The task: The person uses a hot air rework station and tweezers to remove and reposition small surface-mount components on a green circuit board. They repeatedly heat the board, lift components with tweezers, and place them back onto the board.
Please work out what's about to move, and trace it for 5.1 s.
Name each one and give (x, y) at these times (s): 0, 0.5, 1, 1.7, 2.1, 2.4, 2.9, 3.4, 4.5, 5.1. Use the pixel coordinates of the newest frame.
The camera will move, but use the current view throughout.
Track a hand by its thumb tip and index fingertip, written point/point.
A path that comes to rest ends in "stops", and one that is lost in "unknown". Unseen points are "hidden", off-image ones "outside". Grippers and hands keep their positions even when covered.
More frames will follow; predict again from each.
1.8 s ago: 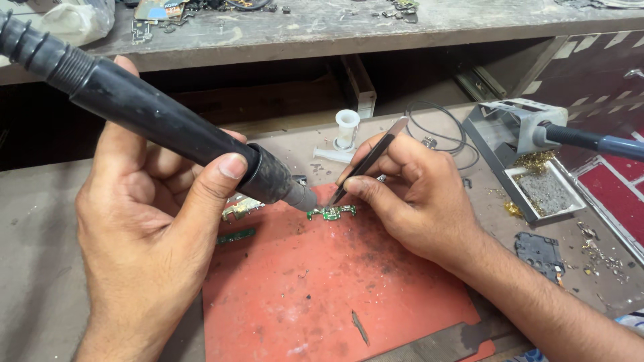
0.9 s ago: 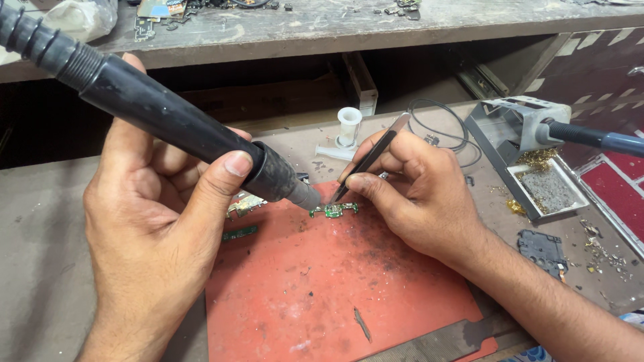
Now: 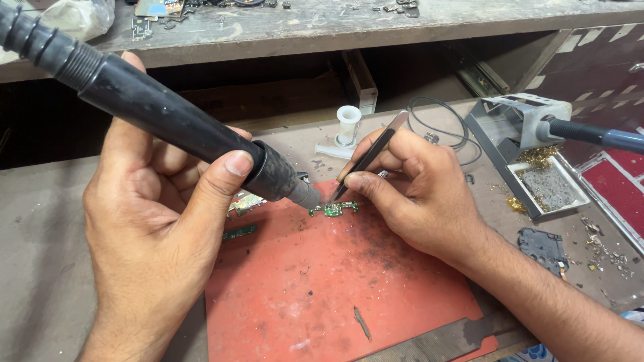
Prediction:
black hot air gun: (177, 121) (176, 120) (147, 115) (136, 117) (131, 115) (132, 117) stops
left hand: (241, 157)/(141, 59) (239, 157)/(135, 57) (216, 146)/(91, 53) (208, 139)/(65, 46) (205, 140)/(58, 47) (205, 141)/(61, 48) (206, 139)/(61, 46) (204, 141)/(64, 48) stops

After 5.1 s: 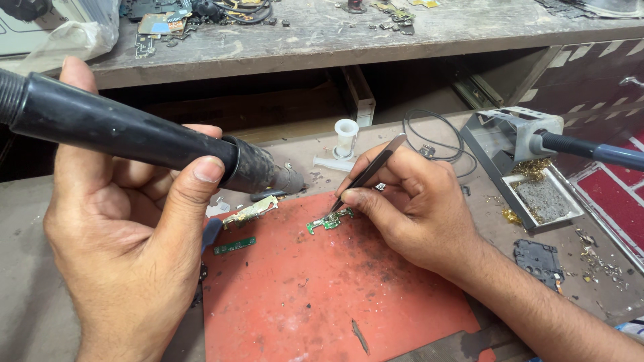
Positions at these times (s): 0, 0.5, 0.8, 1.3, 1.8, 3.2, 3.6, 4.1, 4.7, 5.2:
black tweezers: (368, 174) (367, 175) (368, 175) (372, 171) (368, 173) (383, 172) (387, 180) (390, 177) (392, 175) (391, 181)
left hand: (212, 159)/(79, 69) (212, 160)/(82, 71) (211, 161)/(82, 70) (213, 161)/(84, 69) (212, 162)/(84, 71) (213, 161)/(83, 70) (211, 162)/(85, 69) (212, 163)/(86, 72) (215, 167)/(89, 75) (217, 165)/(93, 71)
right hand: (353, 193)/(356, 173) (350, 195)/(354, 177) (351, 195)/(355, 174) (354, 191)/(357, 173) (351, 195)/(356, 175) (372, 192)/(374, 175) (373, 206)/(376, 184) (376, 199)/(377, 181) (379, 196)/(378, 178) (377, 202)/(378, 187)

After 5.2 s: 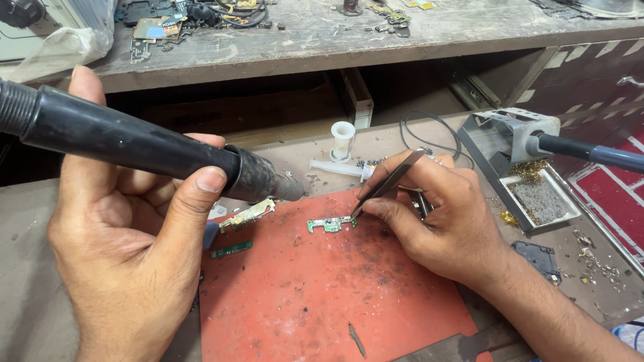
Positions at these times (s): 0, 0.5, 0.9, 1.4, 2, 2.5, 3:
black hot air gun: (149, 146) (153, 146) (158, 150) (161, 152) (157, 151) stops
black tweezers: (387, 183) (415, 157) (420, 152) (413, 162) (403, 204) (399, 217) (400, 171)
left hand: (212, 169)/(87, 76) (216, 171)/(90, 77) (220, 173)/(97, 79) (220, 176)/(100, 82) (220, 175)/(98, 83) stops
right hand: (374, 204)/(375, 189) (391, 179)/(399, 158) (406, 170)/(408, 152) (398, 177)/(397, 160) (374, 217)/(381, 206) (374, 227)/(379, 220) (387, 192)/(385, 175)

